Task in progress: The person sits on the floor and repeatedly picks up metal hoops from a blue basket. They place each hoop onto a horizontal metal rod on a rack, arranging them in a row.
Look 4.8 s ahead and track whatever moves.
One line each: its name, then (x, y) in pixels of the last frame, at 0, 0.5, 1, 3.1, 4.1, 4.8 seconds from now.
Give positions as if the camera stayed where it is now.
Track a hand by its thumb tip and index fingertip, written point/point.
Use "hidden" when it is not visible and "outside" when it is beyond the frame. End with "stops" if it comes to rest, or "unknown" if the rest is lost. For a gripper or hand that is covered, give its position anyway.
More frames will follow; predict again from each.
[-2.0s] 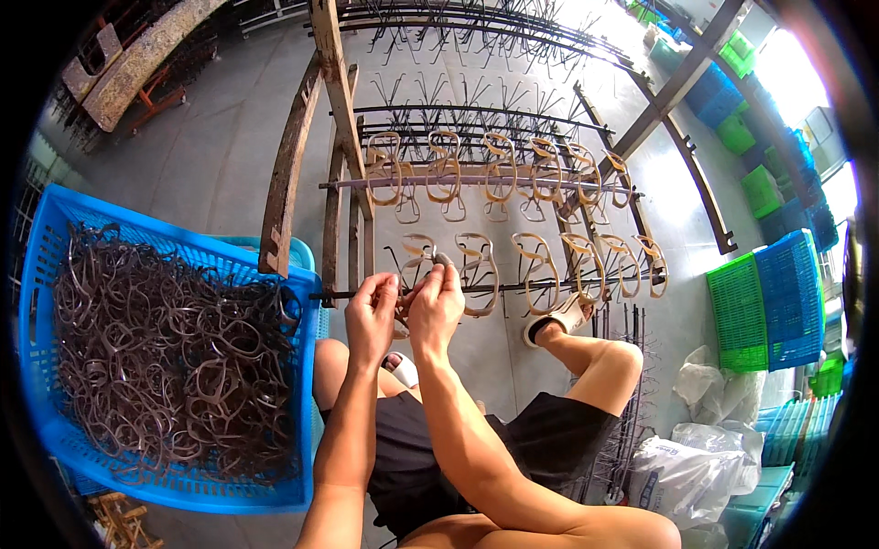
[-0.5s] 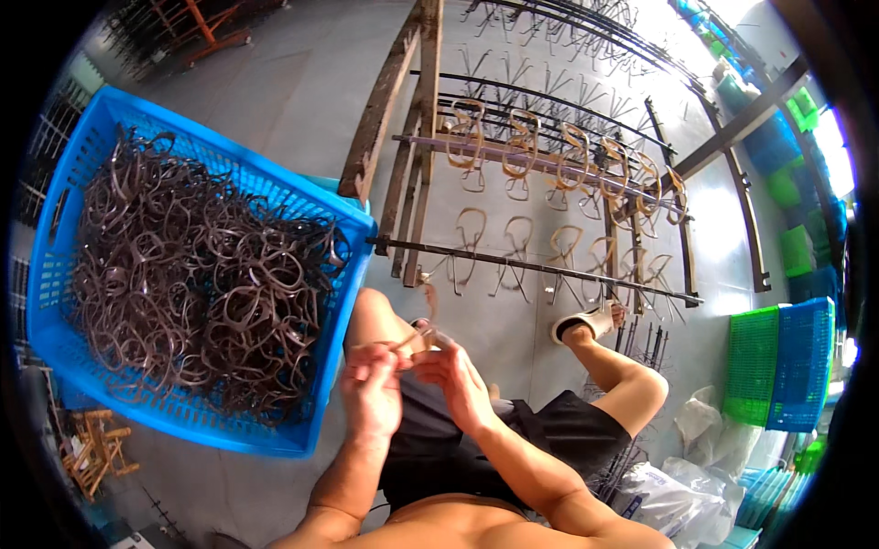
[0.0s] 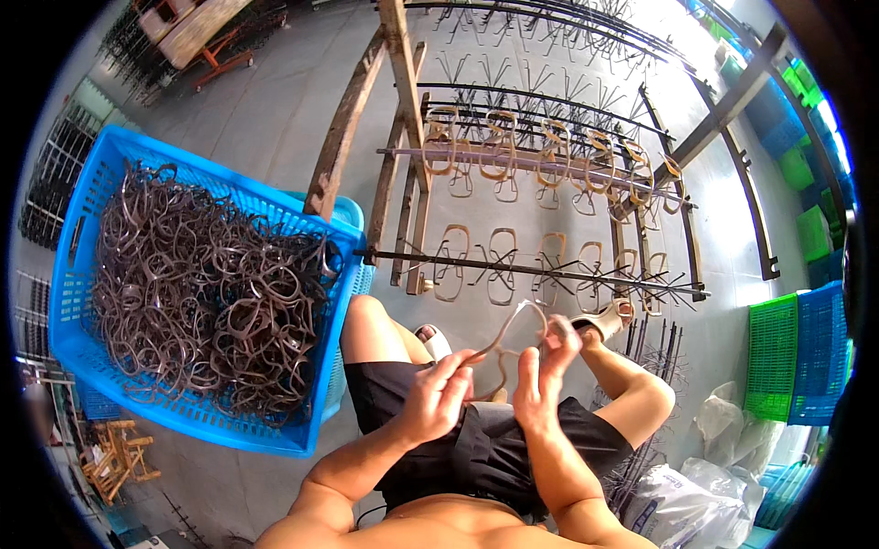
brown eyeglass frame: (505, 350) (713, 284) (674, 283) (690, 282) stops
brown eyeglass frame: hidden hidden hidden (394, 339) (645, 264) (629, 264)
brown eyeglass frame: hidden hidden hidden (375, 357) (443, 364) (426, 354)
brown eyeglass frame: hidden hidden hidden (372, 363) (435, 369) (419, 361)
brown eyeglass frame: hidden hidden hidden (368, 368) (432, 375) (416, 367)
left hand: (472, 376)/(479, 359) (313, 258)/(297, 244) (249, 249)/(240, 240) (370, 360)/(378, 341) (460, 374)/(451, 369) (422, 347)/(420, 346)
right hand: (513, 351)/(539, 323) (720, 302)/(714, 299) (695, 289)/(690, 285) (669, 284)/(680, 279) (661, 272)/(652, 270) (641, 271)/(638, 263)

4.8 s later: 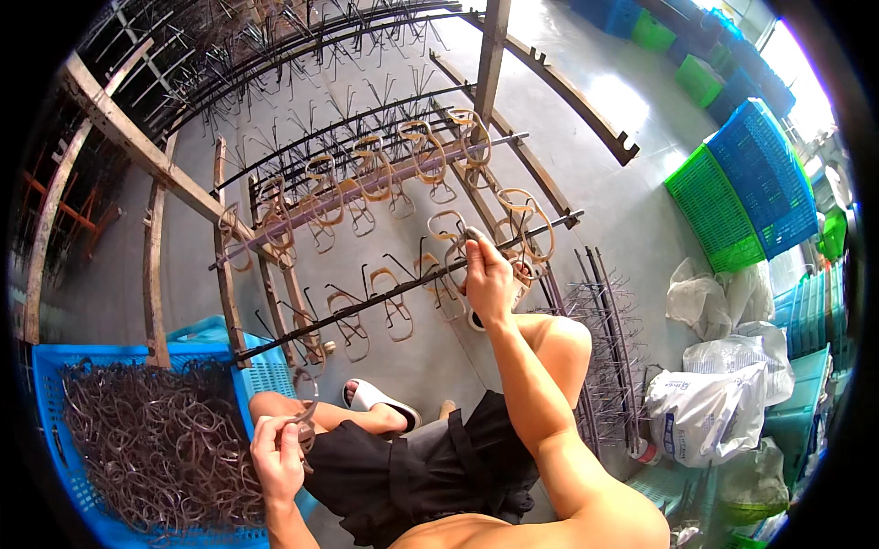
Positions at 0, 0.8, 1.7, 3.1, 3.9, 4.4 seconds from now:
brown eyeglass frame: (452, 244) (471, 244) stops
brown eyeglass frame: (294, 430) (372, 408) (416, 256) (410, 263) stops
brown eyeglass frame: (294, 436) (385, 452) (356, 421) (335, 405) (340, 416) (356, 381)
brown eyeglass frame: (294, 442) (360, 458) (355, 438) (324, 412) (331, 427) (344, 428)
left hand: (288, 425)/(290, 424) (309, 404)/(332, 400) (328, 415)/(328, 401) (289, 406)/(299, 398) (321, 422)/(322, 407) (347, 431)/(350, 417)
right hand: (469, 243)/(467, 234) (412, 368)/(390, 351) (438, 259)/(428, 255) (423, 264)/(426, 255) (375, 405)/(372, 400) (400, 388)/(386, 373)

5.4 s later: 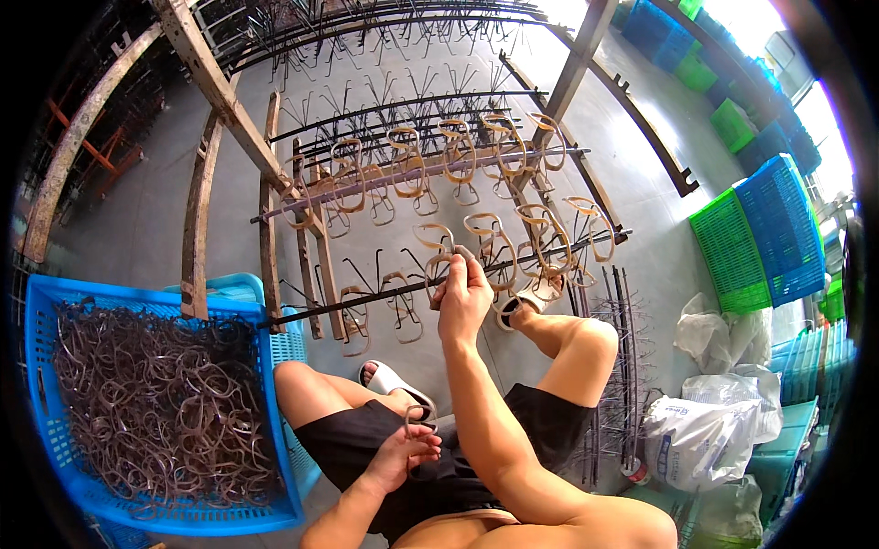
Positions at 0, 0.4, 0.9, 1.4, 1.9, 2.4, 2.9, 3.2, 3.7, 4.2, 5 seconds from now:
brown eyeglass frame: (439, 261) (433, 260) (420, 267) (431, 266) (420, 267) (437, 265) stops
brown eyeglass frame: (416, 436) (418, 422) (384, 407) (359, 383) (372, 374) (359, 411) (376, 276) (373, 273) (372, 273) (374, 277) (365, 280)
brown eyeglass frame: hidden hidden hidden hidden hidden hidden hidden hidden (234, 394) (249, 414) (263, 424)
left hand: (425, 442)/(429, 433) (416, 431)/(424, 425) (383, 418)/(394, 411) (353, 400)/(372, 389) (363, 389)/(382, 379) (363, 395)/(376, 395) (262, 385)/(249, 380) (263, 403)/(255, 400) (242, 397)/(240, 396) (251, 418)/(238, 403) (268, 445)/(250, 419)
right hand: (460, 258)/(447, 262) (446, 256)/(437, 251) (433, 264)/(429, 254) (443, 258)/(436, 257) (431, 262)/(429, 258) (438, 278)/(440, 268) (401, 285)/(393, 283) (400, 275)/(388, 288) (395, 269)/(382, 282) (402, 269)/(389, 283) (372, 277)/(376, 262)

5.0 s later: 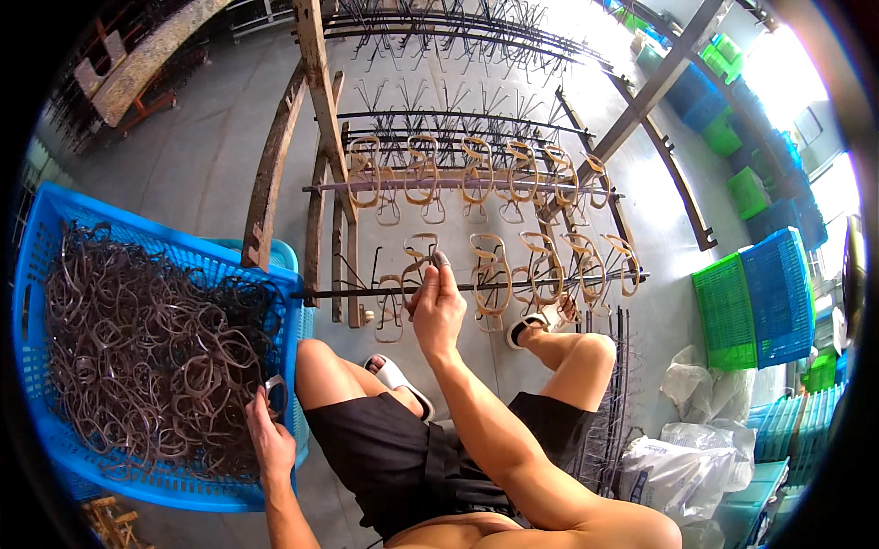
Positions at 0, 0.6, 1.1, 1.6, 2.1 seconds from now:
brown eyeglass frame: (272, 398) (260, 408) (281, 397) (287, 354) (293, 361)
left hand: (272, 422)/(260, 391) (253, 428)/(259, 420) (243, 399)/(245, 394) (257, 380)/(254, 377) (283, 378)/(284, 363)
right hand: (428, 269)/(431, 256) (360, 371)/(360, 331) (303, 356)/(297, 347) (289, 377)/(287, 367) (302, 387)/(293, 360)

